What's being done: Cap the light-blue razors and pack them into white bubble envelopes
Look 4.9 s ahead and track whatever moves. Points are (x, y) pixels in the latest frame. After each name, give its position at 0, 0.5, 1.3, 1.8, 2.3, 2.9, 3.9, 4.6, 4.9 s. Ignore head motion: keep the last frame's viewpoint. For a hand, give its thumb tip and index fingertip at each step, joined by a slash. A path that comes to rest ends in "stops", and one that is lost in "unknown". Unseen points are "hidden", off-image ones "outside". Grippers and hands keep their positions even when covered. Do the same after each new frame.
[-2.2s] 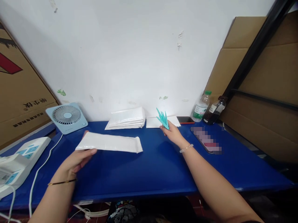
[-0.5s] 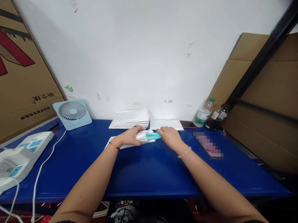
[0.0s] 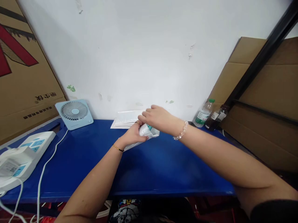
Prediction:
white bubble envelope: (138, 136) (137, 135) (162, 126) (163, 128) (153, 129) hidden (169, 122) stops
bunch of light-blue razors: (149, 128) (156, 131) hidden hidden hidden hidden hidden hidden hidden
white bubble envelope: (130, 116) (130, 116) (130, 116) (130, 116) (130, 116) (130, 116) (143, 124) (148, 138) (147, 134)
left hand: (148, 137)/(147, 125) (149, 136)/(146, 120) (142, 127)/(144, 128) (149, 133)/(151, 132) (144, 134)/(146, 136) (139, 126)/(144, 130) (131, 121)/(133, 126) (130, 132)/(127, 137) (129, 125)/(124, 131)
right hand: (148, 120)/(145, 121) (155, 124)/(156, 127) (176, 112)/(176, 113) (177, 111)/(178, 113) (172, 128)/(174, 118) unknown

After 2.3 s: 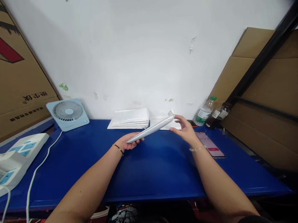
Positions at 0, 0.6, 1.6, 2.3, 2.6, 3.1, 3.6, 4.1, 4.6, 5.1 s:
white bubble envelope: (151, 129) hidden (168, 121) stops
white bubble envelope: (130, 115) (130, 115) (141, 124) (147, 139) (145, 135) (145, 129) (126, 125) (111, 139) (112, 144) (109, 143)
bunch of light-blue razors: hidden hidden hidden hidden hidden (183, 155) (163, 142) (185, 135) (161, 147) (165, 147)
left hand: (142, 134)/(144, 136) (136, 126)/(142, 130) (128, 121)/(131, 127) (127, 133)/(124, 139) (125, 126)/(120, 132) (127, 114)/(123, 121) (101, 117)/(96, 124) (93, 138)/(84, 130) (123, 152)/(123, 143) (160, 156)/(157, 140)

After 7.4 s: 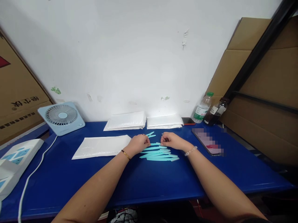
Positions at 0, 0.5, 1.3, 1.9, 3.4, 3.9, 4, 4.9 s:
left hand: (149, 144)/(148, 146) (152, 148)/(150, 146) (154, 153)/(150, 150) (148, 140)/(147, 142) (153, 149)/(149, 150) (151, 142)/(147, 144) (148, 140)/(145, 142) (145, 141)/(144, 142)
right hand: (162, 144)/(163, 145) (163, 146)/(165, 144) (165, 152)/(165, 149) (166, 139)/(168, 139) (165, 150)/(167, 148) (166, 142)/(167, 142) (167, 140)/(169, 140) (168, 140)/(170, 139)

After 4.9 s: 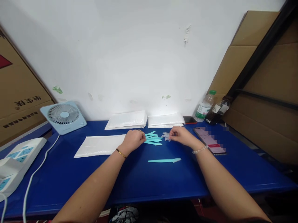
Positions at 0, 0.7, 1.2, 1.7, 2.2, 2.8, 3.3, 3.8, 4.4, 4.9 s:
light-blue razor: hidden hidden (147, 133) (149, 135) (155, 149) stops
light-blue razor: hidden hidden hidden hidden hidden hidden (149, 135) (149, 136) (152, 145) (159, 163)
left hand: (145, 140)/(144, 141) (153, 147)/(152, 150) (146, 136)/(145, 140) (147, 137)/(146, 142) (150, 145)/(150, 144) (148, 139)/(147, 142) (149, 136)/(150, 139) (152, 136)/(149, 141) (154, 142)/(153, 146) (150, 143)/(148, 145)
right hand: (169, 139)/(171, 138) (167, 140)/(168, 142) (169, 134)/(168, 134) (167, 138)/(165, 137) (174, 140)/(171, 140) (170, 141)/(167, 139) (168, 137)/(167, 136) (168, 135)/(165, 136) (166, 145)/(164, 145) (174, 141)/(174, 140)

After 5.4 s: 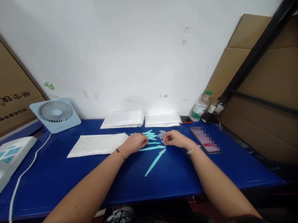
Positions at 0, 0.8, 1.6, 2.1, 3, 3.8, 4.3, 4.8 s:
left hand: (148, 142)/(146, 145) (144, 139)/(143, 138) (146, 142)/(147, 142) (147, 143)/(148, 144) (145, 139)/(145, 140) (147, 142)/(147, 143) (144, 138)/(145, 139) (147, 141)/(147, 142)
right hand: (165, 145)/(164, 143) (167, 137)/(165, 137) (165, 141)/(164, 141) (164, 142)/(164, 142) (163, 137)/(163, 139) (159, 142)/(159, 142) (166, 137)/(165, 137) (159, 141)/(161, 142)

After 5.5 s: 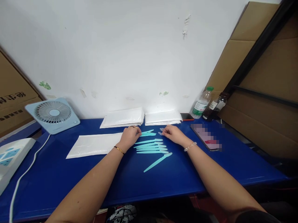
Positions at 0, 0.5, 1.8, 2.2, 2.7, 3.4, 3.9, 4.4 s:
bunch of light-blue razors: (150, 145) (150, 145) (150, 145) (150, 145) (150, 145) (153, 146) (150, 147) (145, 131)
left hand: (140, 134)/(140, 134) (144, 136)/(143, 138) (146, 137)/(145, 138) (140, 132)/(142, 131) (141, 133)/(142, 134) (151, 151)/(149, 132) (150, 150)/(150, 147) (155, 132)/(147, 117)
right hand: (163, 133)/(165, 136) (162, 136)/(164, 138) (159, 137)/(160, 137) (164, 130)/(164, 130) (159, 133)/(159, 134) (163, 159)/(152, 134) (158, 149)/(154, 147) (151, 139)/(149, 135)

